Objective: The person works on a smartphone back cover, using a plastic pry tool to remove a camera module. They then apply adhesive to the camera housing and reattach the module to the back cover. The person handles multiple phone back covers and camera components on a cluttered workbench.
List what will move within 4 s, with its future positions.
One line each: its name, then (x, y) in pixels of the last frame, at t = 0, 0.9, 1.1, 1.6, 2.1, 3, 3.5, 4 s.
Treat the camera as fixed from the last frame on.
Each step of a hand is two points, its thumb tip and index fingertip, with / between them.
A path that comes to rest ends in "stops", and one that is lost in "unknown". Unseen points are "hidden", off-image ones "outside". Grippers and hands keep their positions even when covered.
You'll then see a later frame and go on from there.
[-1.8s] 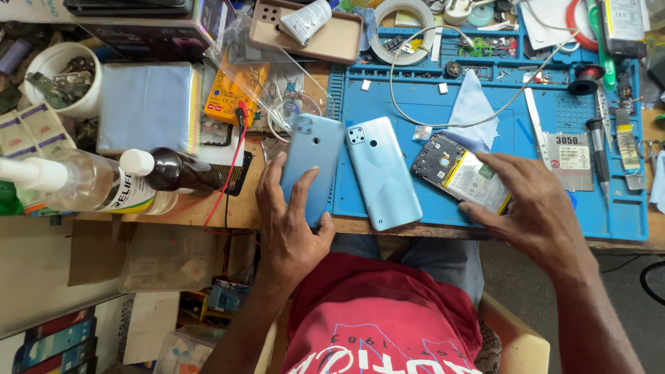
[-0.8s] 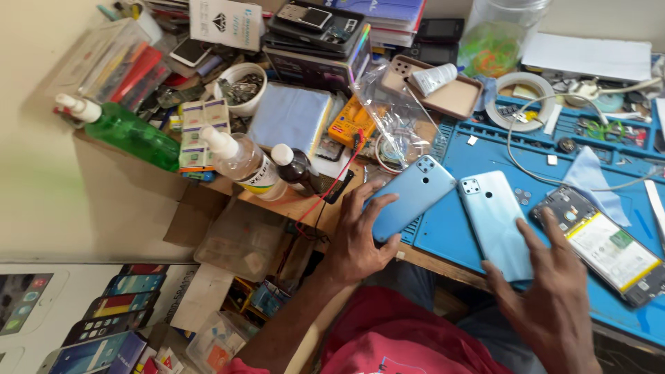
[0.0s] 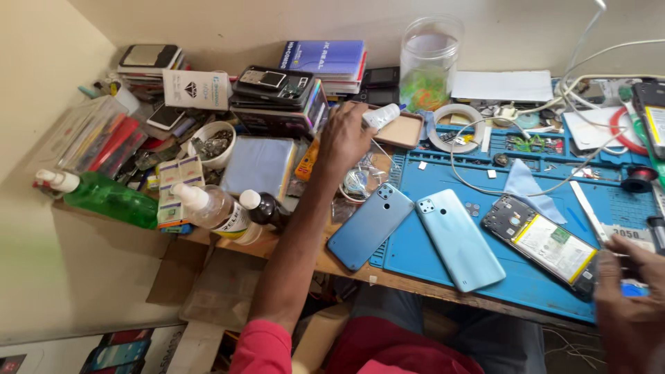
adhesive tube: (380, 116) (467, 313) (483, 321) (480, 313) (489, 318) (531, 306) (534, 303) (546, 277)
small blue tube cap: hidden (453, 327) (482, 360) (449, 330) (438, 300) (418, 208) (409, 166) (409, 166)
left hand: (372, 131)/(363, 108) (477, 329)/(471, 282) (480, 340)/(482, 311) (468, 333)/(464, 294) (440, 304)/(434, 289) (405, 193)/(419, 193) (422, 194)/(436, 196) (392, 199)/(438, 185)
right hand: (610, 261)/(618, 251) (493, 306)/(479, 283) (486, 307)/(495, 276) (502, 326)/(506, 291) (489, 337)/(492, 307) (535, 319)/(542, 302) (537, 319)/(545, 295) (541, 290)/(551, 273)

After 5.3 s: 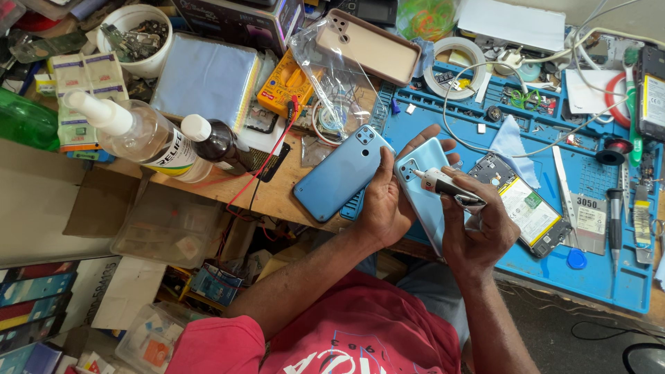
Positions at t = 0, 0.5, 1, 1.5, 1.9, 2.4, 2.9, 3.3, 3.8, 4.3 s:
adhesive tube: (451, 188) (449, 190) (448, 191) (450, 192) (452, 190) (453, 189) (451, 188) (451, 191) (459, 198) (465, 206)
left hand: (377, 146)/(434, 129) (377, 146)/(433, 131) (376, 146)/(433, 129) (376, 146)/(433, 129) (377, 147)/(433, 130) (376, 147)/(432, 130) (377, 148)/(429, 128) (377, 148)/(428, 128) (380, 156)/(436, 125) (391, 160)/(444, 122)
right hand: (443, 193)/(459, 178) (440, 193)/(455, 179) (439, 196)/(455, 183) (444, 195)/(458, 182) (446, 192)/(461, 180) (447, 189)/(460, 179) (445, 191)/(461, 182) (445, 194)/(460, 184) (452, 201)/(467, 189) (459, 207)/(475, 197)

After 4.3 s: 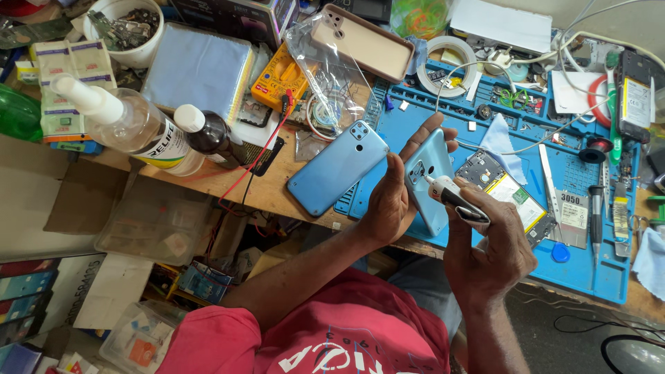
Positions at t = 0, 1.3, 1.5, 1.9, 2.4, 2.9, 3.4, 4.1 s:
adhesive tube: (456, 201) (459, 201) (459, 199) (461, 190) (463, 176) (462, 166) (462, 162) (463, 161)
left hand: (385, 154)/(437, 118) (389, 155)/(443, 123) (391, 153)/(448, 123) (394, 149)/(452, 129) (400, 140)/(457, 126) (397, 133)/(451, 120) (393, 130)/(447, 118) (392, 131)/(447, 114)
right hand: (450, 202)/(467, 192) (452, 201)/(469, 188) (454, 199)/(469, 188) (455, 189)/(473, 175) (456, 175)/(471, 159) (456, 165)/(470, 156) (456, 161)/(465, 152) (457, 160)/(467, 152)

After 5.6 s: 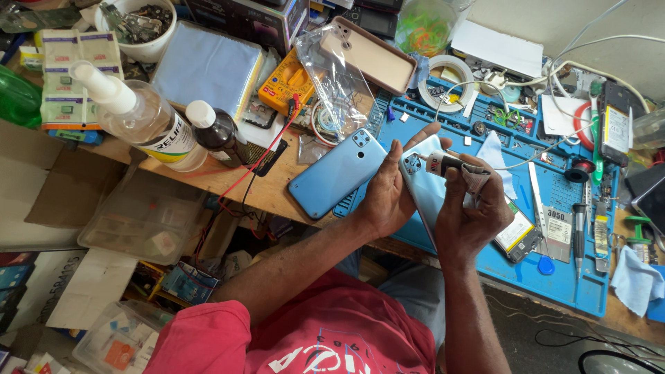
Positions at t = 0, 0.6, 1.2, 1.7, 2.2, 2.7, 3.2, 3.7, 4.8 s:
light blue phone back cover: (430, 191) (428, 192) (428, 214) (423, 213) stops
adhesive tube: (456, 168) (514, 178) (483, 191) (459, 201) (450, 192) (450, 194) (450, 202) (452, 204) (448, 194)
left hand: (391, 139)/(435, 126) (387, 137)/(429, 126) (402, 141)/(453, 151) (394, 139)/(447, 151) stops
right hand: (454, 169)/(465, 160) (518, 182)/(515, 183) outside/(655, 215) (455, 207)/(469, 193) (444, 196)/(460, 184) (442, 197)/(460, 187) (442, 203)/(458, 192) (444, 204)/(459, 194) (442, 198)/(457, 187)

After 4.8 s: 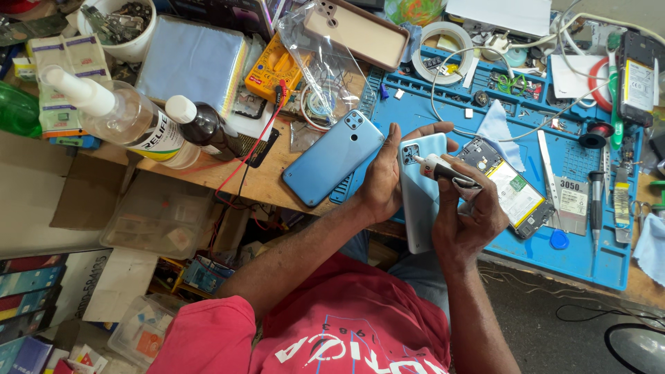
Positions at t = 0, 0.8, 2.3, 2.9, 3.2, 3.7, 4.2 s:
adhesive tube: (449, 172) (521, 173) (334, 201) (369, 211) (371, 200) (335, 171) (345, 152)
crumpled light blue cloth: (650, 247) (650, 247) (650, 247) outside (664, 236) (657, 237) (657, 237)
left hand: (387, 122)/(447, 126) (387, 115)/(427, 112) (332, 196)/(346, 183) (372, 210)/(385, 199) (377, 200)/(387, 188) (343, 172)/(351, 160) (354, 155)/(356, 139)
right hand: (443, 177)/(459, 165) (543, 180)/(530, 165) outside outside (650, 160)/(663, 151) (509, 36)/(507, 33) (513, 4)/(524, 6)

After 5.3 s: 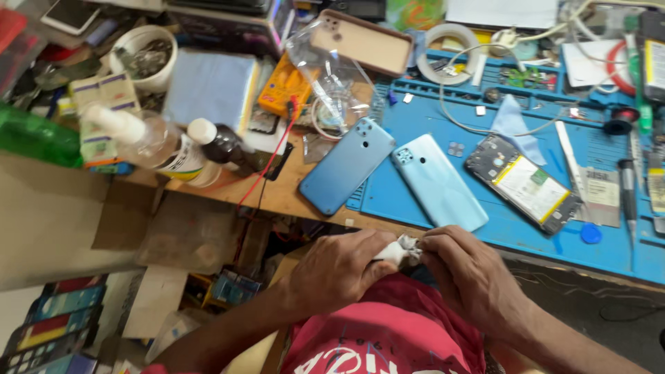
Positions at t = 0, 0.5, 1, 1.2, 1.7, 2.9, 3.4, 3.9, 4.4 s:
adhesive tube: (384, 255) (377, 283) (385, 272) (359, 258) (372, 256) (346, 218) (348, 200) (372, 195) (374, 196)
small blue tube cap: (392, 98) (392, 98) (392, 98) (392, 98) (392, 98) (392, 98) (398, 120) (405, 147) (408, 159)
crumpled white wiping scrap: (409, 248) (408, 275) (428, 276) (440, 241) (403, 247) (295, 142) stops
left hand: (396, 269)/(393, 239) (391, 280)/(391, 291) (383, 289)/(382, 254) (369, 256)/(374, 267) (386, 262)/(383, 252) (343, 216)/(355, 197) (351, 199)/(357, 179) (376, 193)/(384, 172) (381, 194)/(386, 175)
right hand: (427, 258)/(428, 245) (429, 304)/(422, 272) (438, 281)/(436, 272) (452, 250)/(449, 233) (420, 268)/(418, 253) (506, 111)/(507, 99) (388, 100)/(396, 99) (413, 148)/(412, 139) (417, 159)/(413, 152)

